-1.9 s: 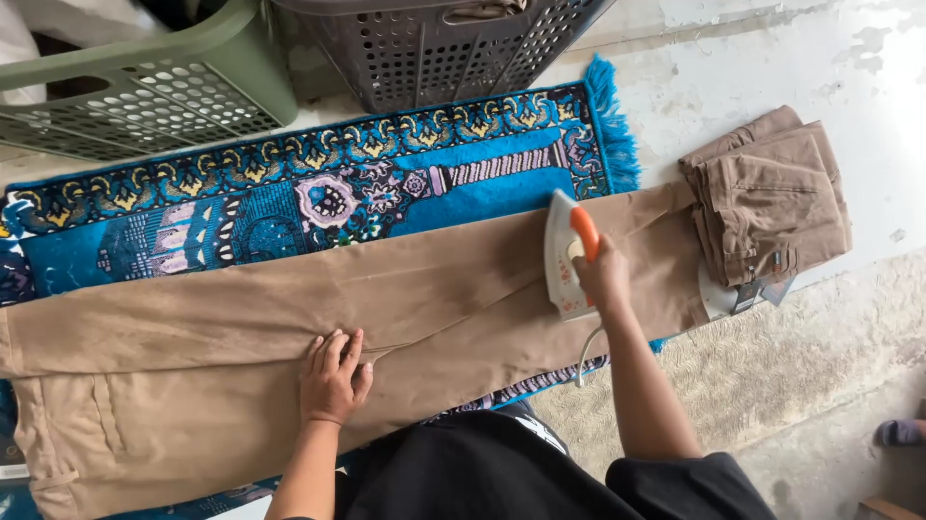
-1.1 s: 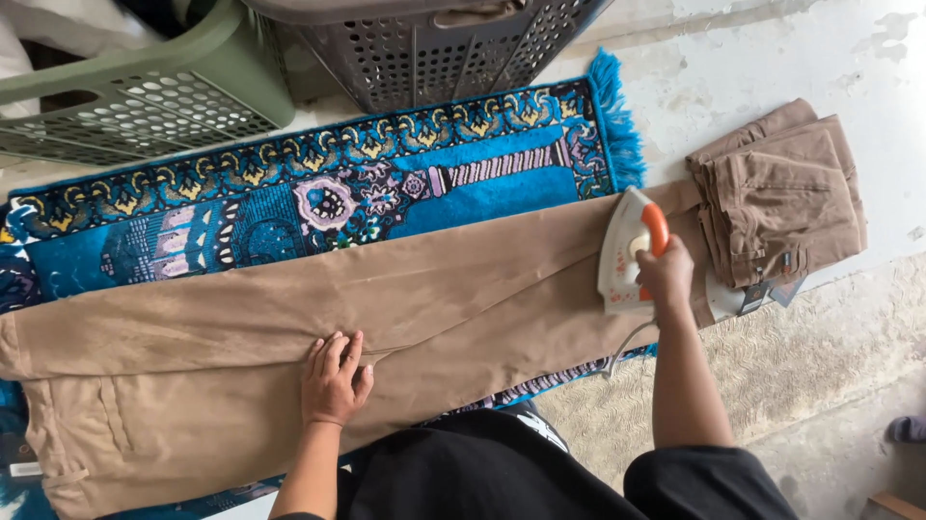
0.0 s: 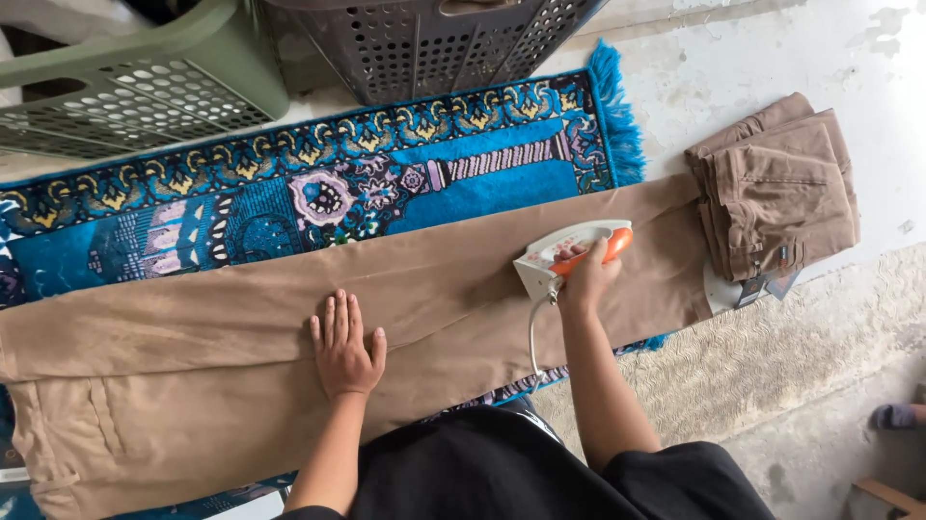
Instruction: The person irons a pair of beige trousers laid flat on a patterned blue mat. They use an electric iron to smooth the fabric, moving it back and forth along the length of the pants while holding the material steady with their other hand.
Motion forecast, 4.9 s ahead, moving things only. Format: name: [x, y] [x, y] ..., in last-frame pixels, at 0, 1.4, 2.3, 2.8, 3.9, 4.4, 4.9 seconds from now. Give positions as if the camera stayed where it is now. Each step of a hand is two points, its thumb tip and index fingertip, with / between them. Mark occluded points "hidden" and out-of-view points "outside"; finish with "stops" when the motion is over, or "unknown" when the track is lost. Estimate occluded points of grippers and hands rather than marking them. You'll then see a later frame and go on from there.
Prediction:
white electric iron with orange handle: [570, 256] [526, 292] [610, 251] [499, 306] [467, 304] [464, 306] [475, 308]
right hand: [605, 239]/[606, 248] [551, 280]/[548, 286] [649, 223]/[639, 233] [523, 293]/[518, 300] [492, 291]/[490, 300] [488, 293]/[483, 302] [500, 296]/[496, 305]

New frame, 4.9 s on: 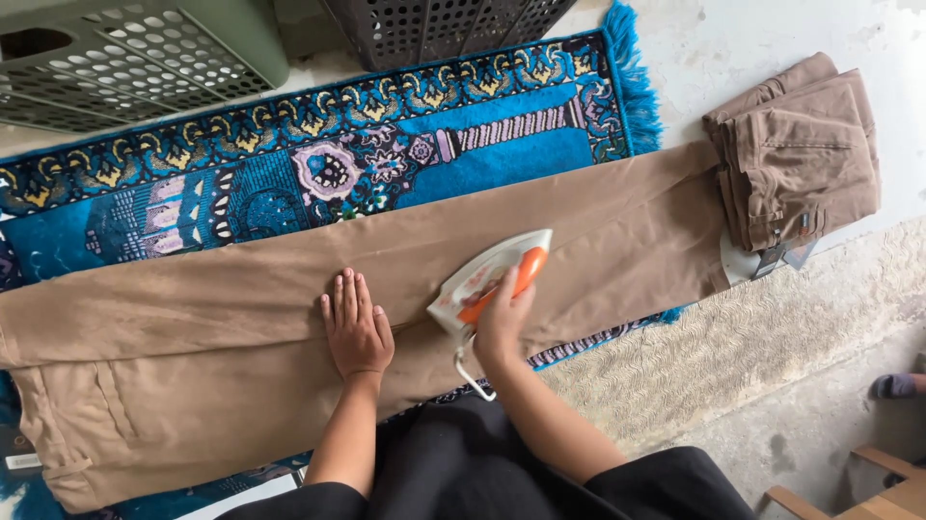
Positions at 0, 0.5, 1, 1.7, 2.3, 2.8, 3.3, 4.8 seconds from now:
white electric iron with orange handle: [489, 282] [535, 267] [574, 246] [568, 253] [589, 236] [556, 252] [528, 252] [550, 194]
right hand: [515, 269]/[510, 278] [573, 252]/[565, 258] [613, 226]/[606, 234] [604, 235]/[595, 242] [626, 212]/[617, 222] [585, 233]/[581, 240] [548, 231]/[545, 239] [589, 173]/[575, 183]

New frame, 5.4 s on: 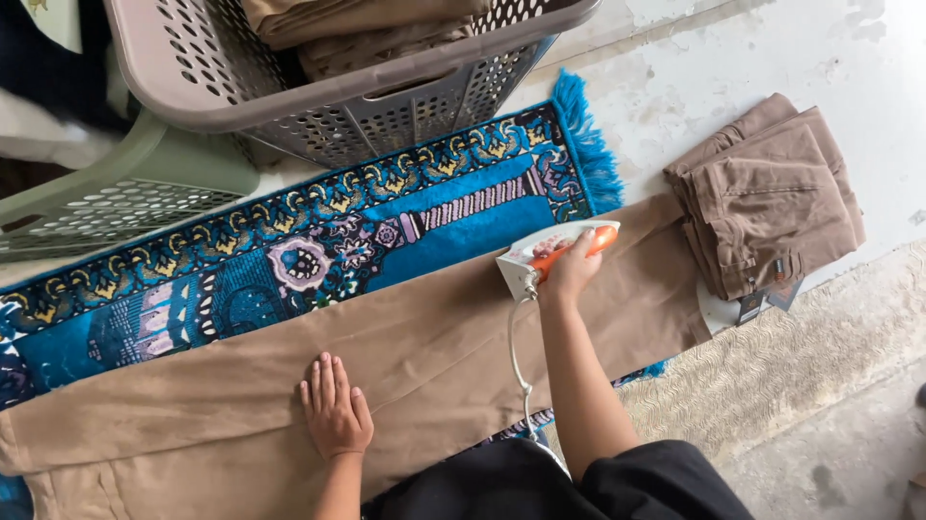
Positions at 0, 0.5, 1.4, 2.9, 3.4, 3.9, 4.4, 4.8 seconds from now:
white electric iron with orange handle: [554, 254] [559, 253] [607, 233] [544, 267] [459, 341] [583, 385] [646, 218] [564, 238]
left hand: [355, 390]/[337, 358] [356, 390]/[337, 358] [357, 388]/[336, 357] [359, 390]/[336, 360] [360, 389]/[338, 358] [364, 387]/[337, 360] [461, 381]/[434, 359] [459, 387]/[421, 376]
right hand: [592, 234]/[580, 238] [597, 231]/[585, 240] [649, 207]/[634, 217] [580, 234]/[576, 241] [447, 331]/[459, 338] [584, 382]/[608, 367] [650, 239]/[685, 213] [573, 256]/[577, 224]

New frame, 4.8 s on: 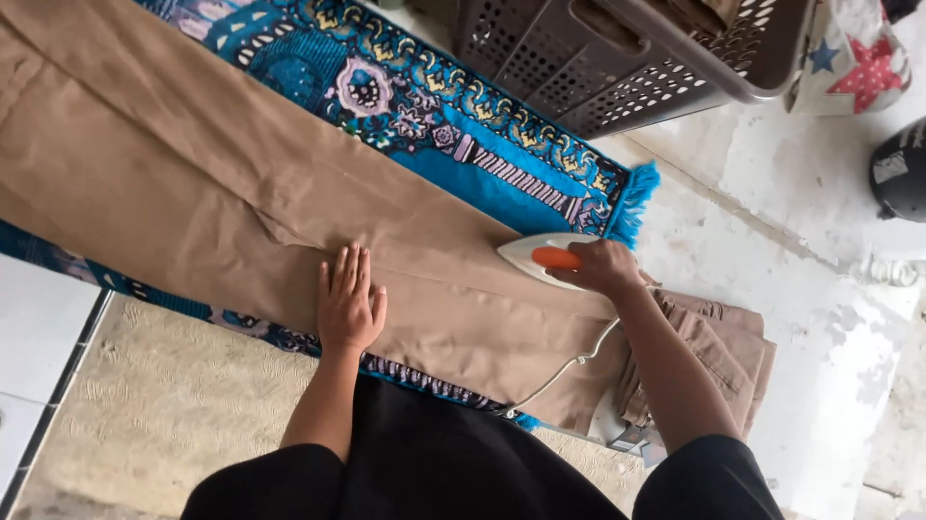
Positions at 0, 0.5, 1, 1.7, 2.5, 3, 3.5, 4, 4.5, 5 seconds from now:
white electric iron with orange handle: [556, 260] [531, 250] [536, 254] [527, 253] [502, 235] [555, 275] [472, 223] [582, 289] [565, 284] [561, 286]
right hand: [551, 277]/[573, 260] [530, 265]/[551, 249] [533, 269]/[557, 254] [525, 269]/[547, 251] [496, 243]/[525, 230] [549, 291]/[570, 271] [465, 233]/[492, 217] [574, 300]/[601, 287] [557, 295]/[580, 278] [556, 300]/[578, 283]

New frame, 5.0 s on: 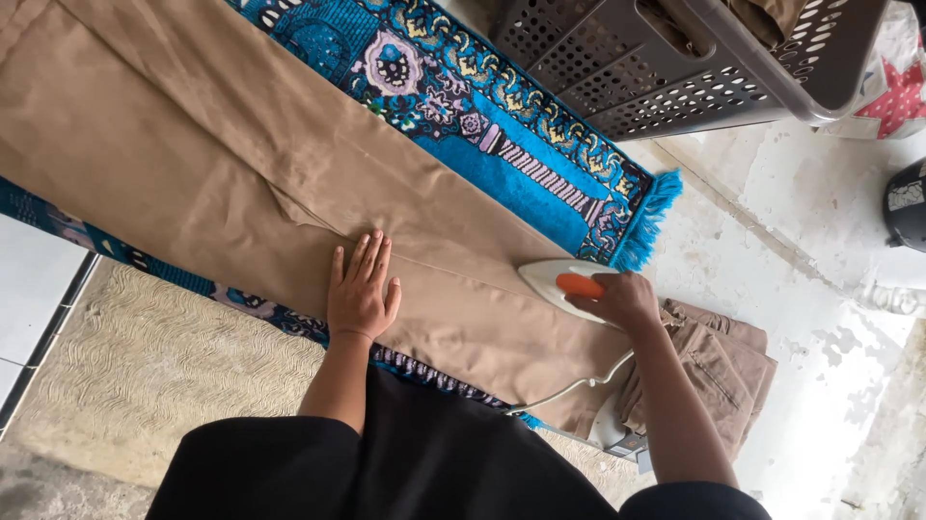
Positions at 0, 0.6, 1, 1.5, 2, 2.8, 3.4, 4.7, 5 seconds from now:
white electric iron with orange handle: [574, 289] [578, 277] [572, 278] [560, 287] [561, 268] [536, 252] [511, 243] [451, 238] [520, 274]
right hand: [568, 303]/[591, 287] [569, 285]/[595, 274] [566, 284]/[590, 276] [557, 304]/[579, 289] [556, 273]/[583, 269] [531, 259]/[560, 251] [506, 251]/[535, 238] [448, 247]/[476, 230] [514, 294]/[539, 276]

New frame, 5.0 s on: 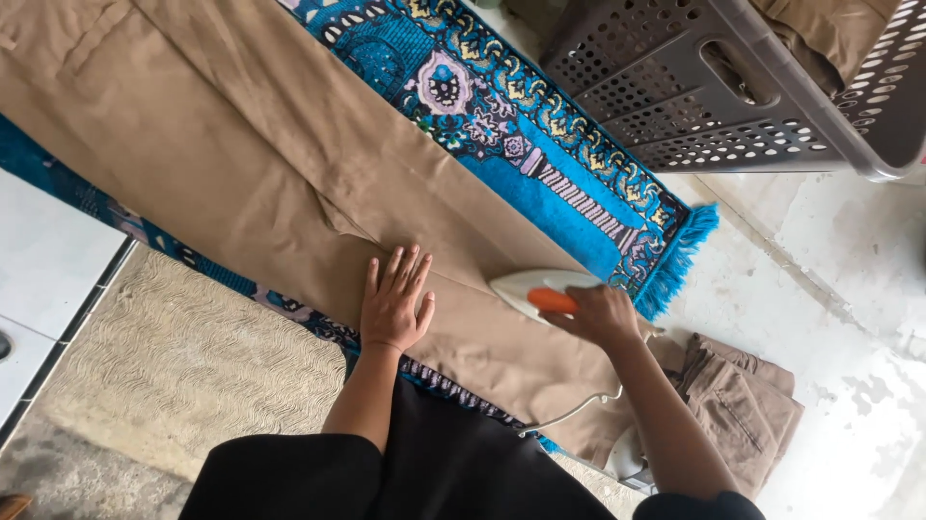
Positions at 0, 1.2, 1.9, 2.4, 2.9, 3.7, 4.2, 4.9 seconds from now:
white electric iron with orange handle: [550, 298] [506, 251] [498, 251] [490, 254] [488, 288] [455, 236] [484, 274] [488, 286]
left hand: [430, 292]/[427, 251] [428, 292]/[424, 250] [428, 291]/[423, 250] [429, 291]/[422, 249] [429, 290]/[420, 249] [428, 287]/[409, 252] stops
right hand: [542, 317]/[569, 301] [498, 243]/[521, 243] [490, 241]/[513, 251] [481, 245]/[505, 257] [474, 291]/[504, 299] [447, 237]/[477, 236] [480, 278]/[506, 276] [482, 292]/[513, 291]

